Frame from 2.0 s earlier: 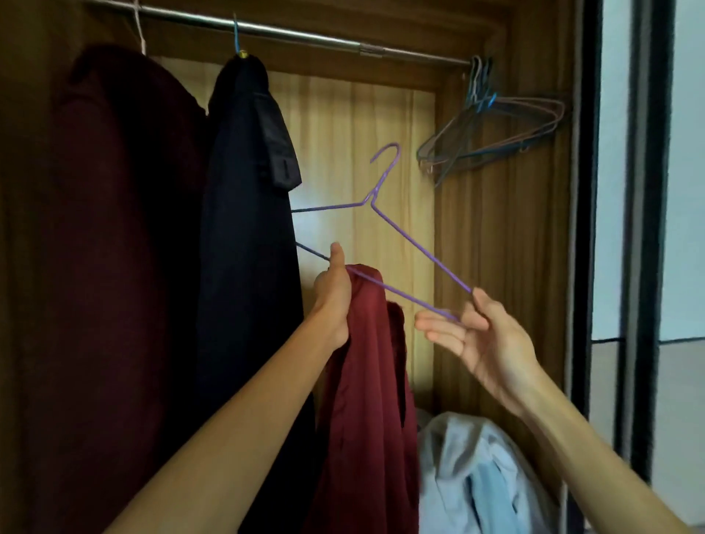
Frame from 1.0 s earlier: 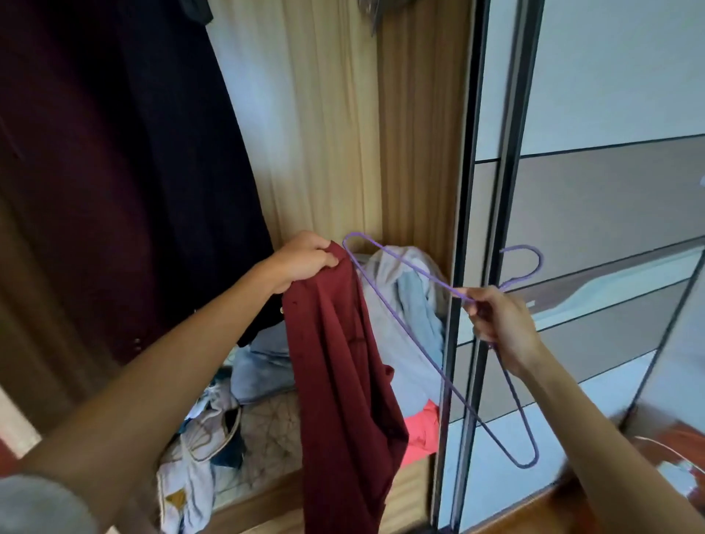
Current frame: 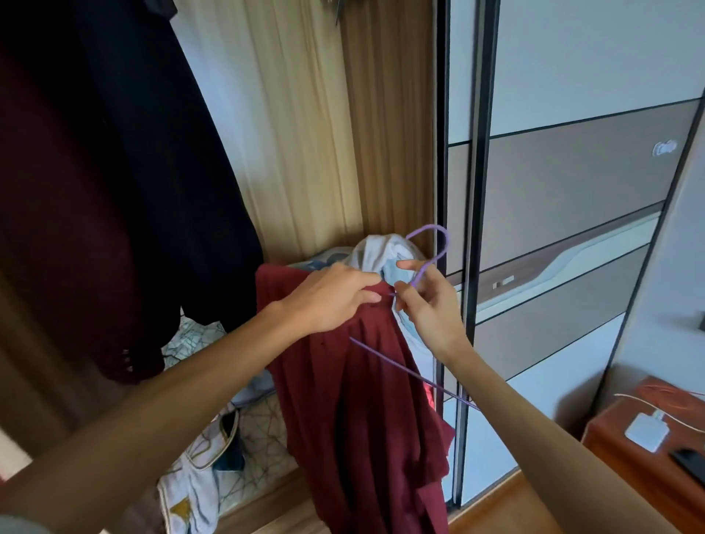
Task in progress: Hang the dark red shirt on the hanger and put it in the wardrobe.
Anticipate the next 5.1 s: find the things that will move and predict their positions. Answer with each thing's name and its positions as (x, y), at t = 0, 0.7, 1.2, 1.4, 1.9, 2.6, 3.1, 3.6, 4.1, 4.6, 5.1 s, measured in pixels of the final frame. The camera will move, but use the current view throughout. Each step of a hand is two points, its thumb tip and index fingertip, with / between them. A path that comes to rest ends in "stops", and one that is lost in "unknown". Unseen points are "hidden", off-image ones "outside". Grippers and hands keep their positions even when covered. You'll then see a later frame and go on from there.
dark red shirt: (363, 407) (325, 380) (321, 387) (330, 388) (363, 376) (361, 268) (376, 161) (313, 95) (247, 50) (223, 58) (219, 68)
purple wire hanger: (391, 325) (370, 270) (312, 295) (330, 292) (330, 282) (334, 155) (323, 11) outside outside outside outside
left hand: (379, 296)/(359, 302) (343, 242)/(326, 252) (290, 278)/(279, 287) (307, 283)/(294, 292) (345, 256)/(346, 263) (318, 159)/(317, 147) (322, 59)/(308, 31) (263, 1)/outside outside outside (174, 12)/(170, 2)
right hand: (400, 284)/(398, 267) (393, 381)/(402, 382) (408, 272)/(421, 290) (374, 270)/(397, 285) (332, 316)/(334, 308) (402, 160)/(399, 185) outside outside outside outside outside

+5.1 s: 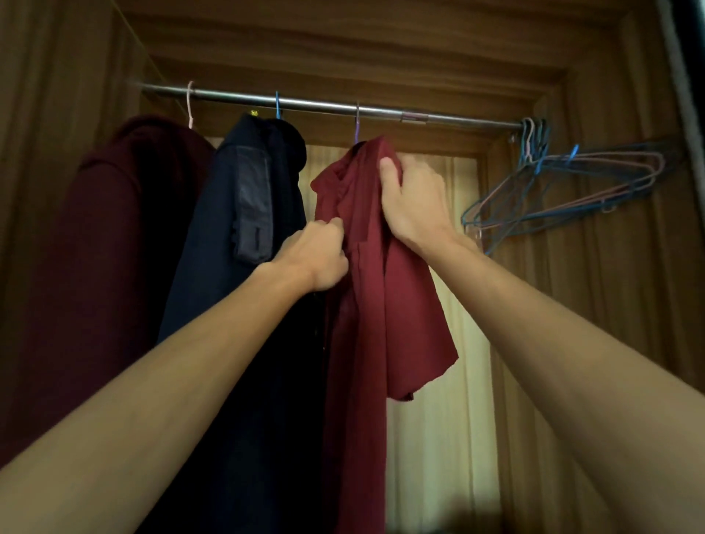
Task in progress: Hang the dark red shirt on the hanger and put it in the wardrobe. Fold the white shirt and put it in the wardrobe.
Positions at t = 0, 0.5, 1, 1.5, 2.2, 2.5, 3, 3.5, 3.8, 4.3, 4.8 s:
dark red shirt: (369, 308) (375, 374) (375, 374) (375, 374) hidden hidden hidden hidden hidden hidden hidden
left hand: (335, 249)/(334, 240) (356, 419)/(364, 388) outside unknown
right hand: (382, 158)/(388, 175) (473, 366)/(471, 348) outside unknown

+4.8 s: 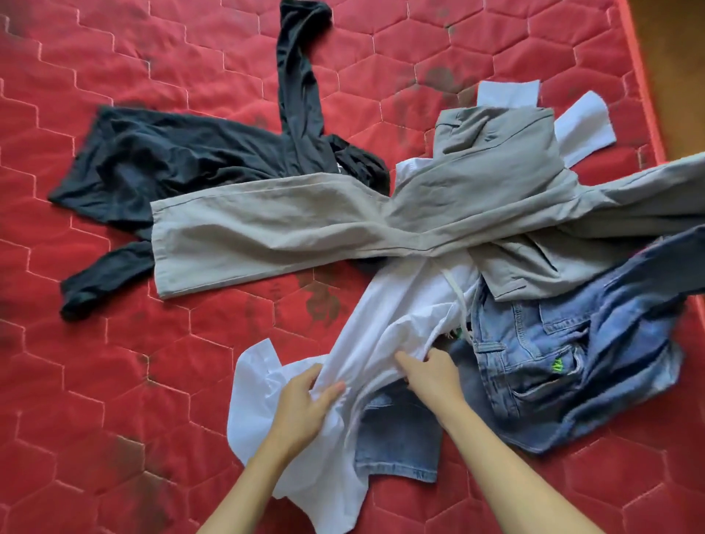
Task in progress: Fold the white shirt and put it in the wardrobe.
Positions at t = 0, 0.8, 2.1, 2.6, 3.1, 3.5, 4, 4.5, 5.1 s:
white long-sleeved shirt: (358, 369) (342, 503) hidden hidden hidden hidden hidden hidden hidden
left hand: (343, 382)/(340, 388) (200, 517)/(223, 509) unknown
right hand: (398, 355)/(397, 361) outside/(430, 506) unknown

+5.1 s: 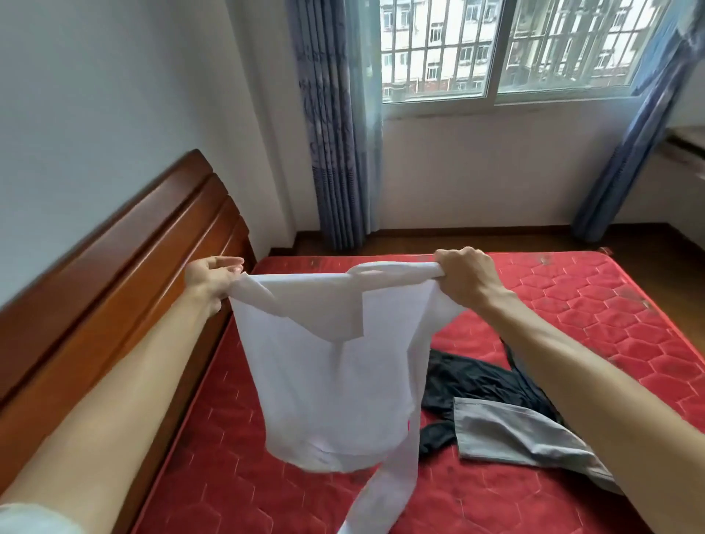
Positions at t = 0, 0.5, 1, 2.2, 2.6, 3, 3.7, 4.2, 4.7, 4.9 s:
white long-sleeved shirt: (342, 363) (304, 253) (331, 440) outside outside outside outside (349, 508) (360, 487) (362, 485)
left hand: (240, 273)/(241, 266) (167, 203)/(172, 182) (267, 475)/(256, 447) outside outside outside outside (385, 460)/(388, 453) (409, 462)/(405, 441) (408, 462)/(401, 443)
right hand: (445, 272)/(444, 268) (415, 185)/(414, 171) (433, 468)/(422, 459) outside outside outside outside (420, 437)/(430, 432) (422, 407)/(413, 408) (440, 388)/(428, 385)

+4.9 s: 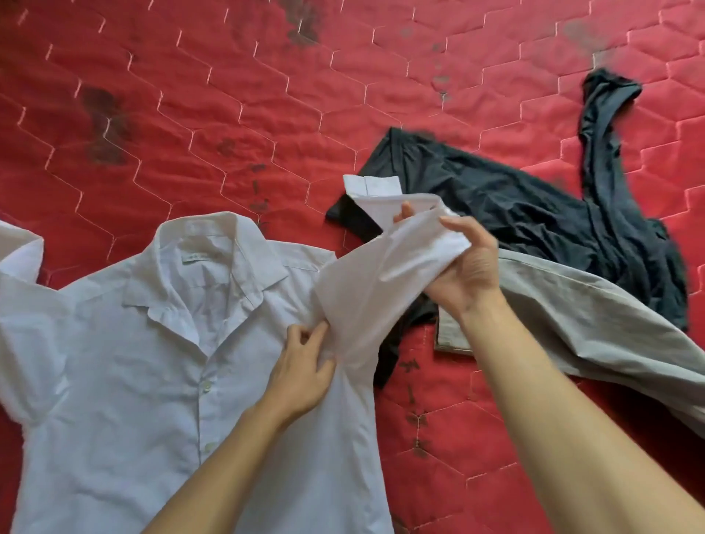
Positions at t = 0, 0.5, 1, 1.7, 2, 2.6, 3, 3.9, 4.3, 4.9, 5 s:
white long-sleeved shirt: (209, 407) (246, 397) (277, 393) (155, 469) (176, 449) (187, 425) (209, 413) (215, 413) (234, 412) (108, 384) (95, 383)
left hand: (331, 352)/(326, 314) (336, 352)/(325, 308) (343, 356)/(331, 306) (174, 338)/(246, 341) (63, 365)/(92, 364) (62, 376)/(71, 365) (70, 377)/(78, 367) (46, 368)/(55, 371) outside outside outside
right hand: (435, 222)/(405, 211) (603, 310)/(619, 270) outside (228, 379)/(207, 339) (42, 462)/(56, 375) (316, 343)/(314, 291) (260, 308)/(295, 308) (307, 369)/(331, 328) (300, 370)/(309, 316) outside outside

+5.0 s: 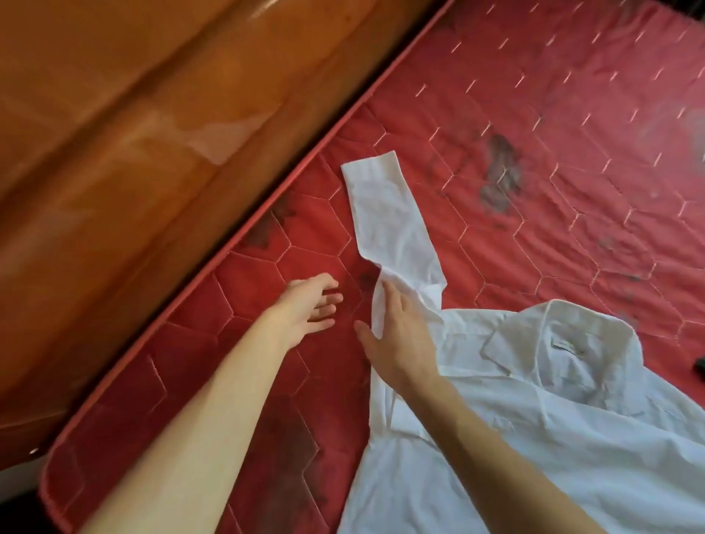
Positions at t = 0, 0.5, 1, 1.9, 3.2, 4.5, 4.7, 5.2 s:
white long-sleeved shirt: (523, 457) (515, 450) (519, 476) (490, 486) (497, 493) (470, 492) stops
left hand: (337, 286)/(341, 286) (327, 269)/(344, 283) (316, 286)/(328, 265) (488, 473)/(464, 392) (408, 328)/(394, 346) (426, 456)/(413, 401) outside/(369, 487) outside
right hand: (356, 321)/(383, 280) (330, 337)/(322, 328) (335, 282)/(328, 276) outside outside outside/(654, 524) outside outside

